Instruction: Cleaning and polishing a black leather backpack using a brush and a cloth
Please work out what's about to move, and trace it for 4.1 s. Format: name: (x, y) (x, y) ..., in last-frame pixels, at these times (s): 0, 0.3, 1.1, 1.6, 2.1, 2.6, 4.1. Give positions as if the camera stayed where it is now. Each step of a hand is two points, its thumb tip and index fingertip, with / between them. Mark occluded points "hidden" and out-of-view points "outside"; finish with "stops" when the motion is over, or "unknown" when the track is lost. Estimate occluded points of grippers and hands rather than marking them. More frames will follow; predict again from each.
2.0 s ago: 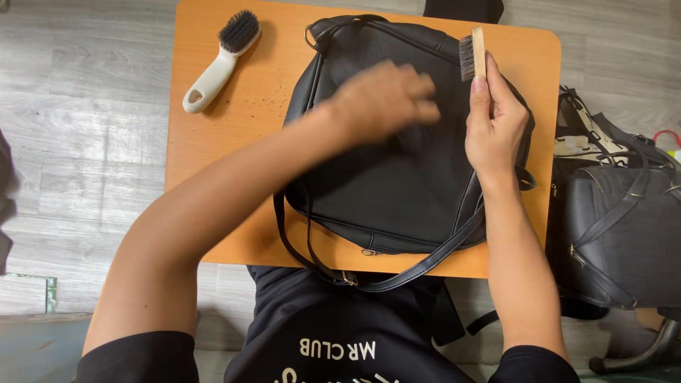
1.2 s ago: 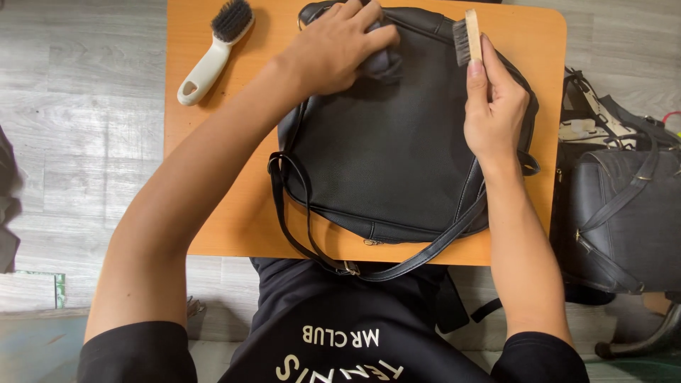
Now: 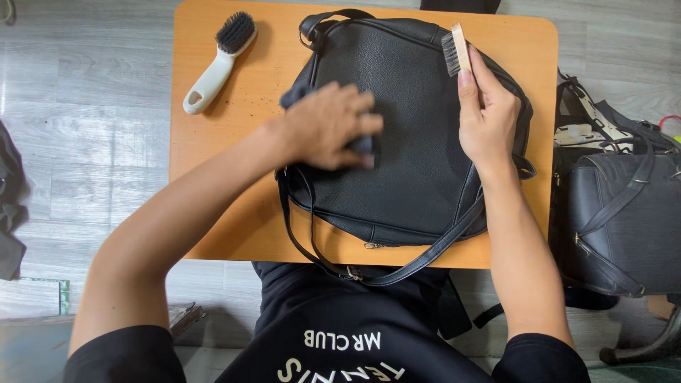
dark blue-gray cloth: (338, 128) (341, 142) (323, 106) (330, 94) (332, 100) (328, 84) (366, 156)
left hand: (374, 166)/(370, 129) (363, 149)/(357, 125) (352, 137)/(349, 115) (359, 123)/(359, 102) (362, 134)/(362, 113) (345, 117)/(348, 101) (401, 192)/(404, 176)

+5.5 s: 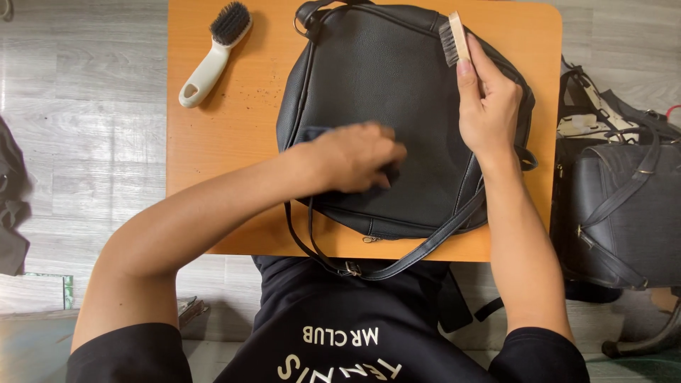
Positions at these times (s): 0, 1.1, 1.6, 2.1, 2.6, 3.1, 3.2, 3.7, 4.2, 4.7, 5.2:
small wooden brush: (454, 41) (453, 43) (453, 43) (456, 41) (503, 23) (532, 26) (531, 25) (525, 25) (519, 25) (510, 18) (362, 91)
dark blue-gray cloth: (356, 152) (363, 134) (337, 118) (333, 57) (374, 65) (389, 111) (426, 123) (313, 52) (295, 116) (297, 143) (303, 109)
left hand: (383, 177)/(389, 156) (384, 191)/(396, 179) (366, 178)/(383, 164) (386, 104)/(386, 87) (418, 117)/(426, 101) (438, 160)/(440, 145) (459, 176)/(466, 163) (359, 101)/(358, 89) (322, 164)/(331, 156) (310, 202)/(320, 193) (336, 110)/(331, 103)
right hand: (464, 64)/(470, 37) (463, 65)/(470, 39) (463, 65)/(467, 38) (466, 63)/(471, 35) (506, 52)/(519, 20) (532, 47)/(550, 13) (534, 48)/(552, 15) (525, 49)/(542, 17) (521, 49)/(535, 15) (507, 49)/(519, 16) (381, 110)/(371, 79)

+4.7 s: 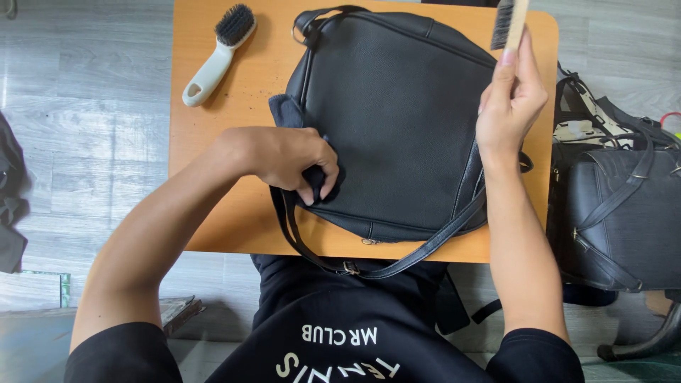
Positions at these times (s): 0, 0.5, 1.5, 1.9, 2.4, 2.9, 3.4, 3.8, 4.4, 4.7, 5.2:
small wooden brush: (510, 26) (366, 93) (378, 47) (362, 87) (383, 81) (422, 72) (461, 57) (421, 112) (446, 134) (462, 131) (453, 110)
dark blue-gray cloth: (300, 144) (307, 110) (305, 123) (306, 124) (306, 123) (307, 125) (309, 124) (309, 122) (313, 123) (319, 122) (320, 123)
left hand: (312, 202)/(322, 193) (340, 112)/(335, 105) (323, 113)/(319, 118) (324, 113)/(321, 116) (325, 112)/(320, 116) (325, 113)/(320, 117) (327, 113)/(321, 116) (326, 112)/(321, 115) (330, 112)/(325, 115) (347, 139)/(338, 125) (350, 143)/(337, 125)
right hand: (507, 55)/(519, 24) (383, 112)/(374, 82) (390, 80)/(377, 48) (393, 91)/(370, 61) (413, 96)/(397, 63) (430, 101)/(420, 65) (456, 97)/(450, 56) (446, 126)/(436, 93) (472, 148)/(453, 120) (484, 153)/(473, 123) (460, 145)/(442, 117)

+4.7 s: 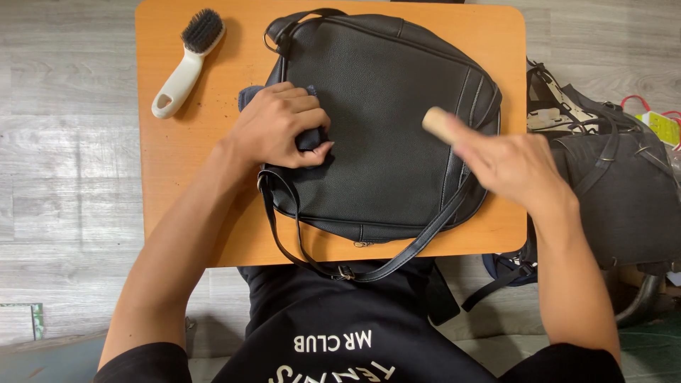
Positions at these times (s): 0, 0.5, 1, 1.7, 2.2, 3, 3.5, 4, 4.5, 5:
small wooden brush: (443, 127) (433, 107) (351, 140) (331, 41) (318, 129) (350, 109) (364, 118) (340, 162) (380, 92) (329, 145)
dark blue-gray cloth: (300, 128) (301, 129) (294, 129) (239, 100) (237, 97) (245, 98) stops
left hand: (330, 142)/(319, 129) (333, 147)/(319, 129) (321, 124)/(315, 123) (207, 54)/(243, 82) (178, 36)/(241, 80) (191, 35)/(248, 82) (198, 39)/(249, 83) stops
right hand: (466, 147)/(453, 119) (443, 141)/(422, 115) (375, 146)/(353, 119) (364, 69)/(325, 40) (344, 139)/(320, 115) (369, 127)/(349, 98) (377, 145)/(361, 111) (370, 161)/(338, 142) (387, 122)/(371, 94) (357, 160)/(327, 130)

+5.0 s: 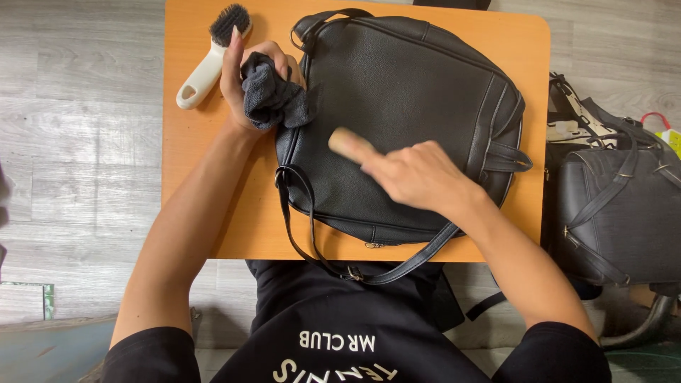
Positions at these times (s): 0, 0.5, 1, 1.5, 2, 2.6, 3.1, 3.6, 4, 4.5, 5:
small wooden brush: (350, 146) (386, 98) (351, 132) (354, 59) (352, 29) (385, 58) (368, 86) (330, 55) (350, 29) (338, 23) (341, 23)
left hand: (237, 36)/(281, 81) (239, 36)/(282, 82) (240, 38)/(283, 82) (240, 38)/(281, 86) (248, 43)/(290, 87) stops
right hand: (377, 162)/(349, 132) (389, 127)/(372, 92) (379, 139)/(344, 109) (384, 90)/(345, 54) (382, 64)/(346, 19) (396, 92)/(381, 50) (397, 103)/(372, 67) (352, 71)/(328, 35) (365, 54)/(345, 16) (351, 50)/(340, 19) (356, 49)/(340, 16)

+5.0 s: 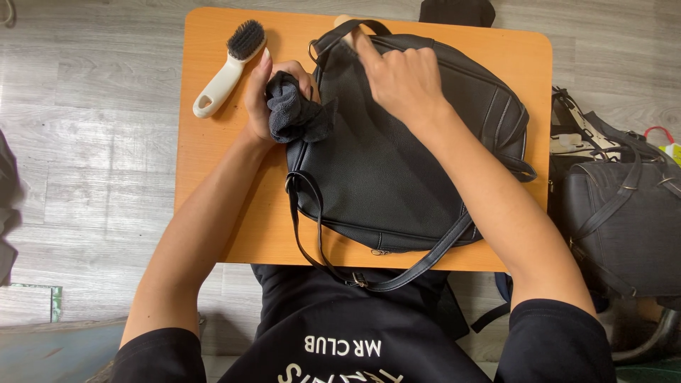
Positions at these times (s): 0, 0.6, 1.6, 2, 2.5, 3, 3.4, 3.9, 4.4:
small wooden brush: (352, 35) (374, 47) (365, 54) (383, 80) (371, 130) (417, 86) (391, 108) (418, 82) (390, 134)
dark blue-gray cloth: (296, 111) (293, 109) (295, 109) (300, 112) (333, 133) stops
left hand: (267, 53)/(303, 96) (265, 52)/(303, 97) (268, 54)/(303, 95) (284, 58)/(309, 95) (358, 122)/(353, 119) stops
right hand: (367, 59)/(352, 29) (390, 79)/(367, 41) (383, 79)/(367, 45) (394, 111)/(374, 72) (391, 142)/(371, 112) (416, 118)/(407, 80) (406, 128)/(391, 107) (425, 107)/(419, 82) (406, 158)/(390, 138)

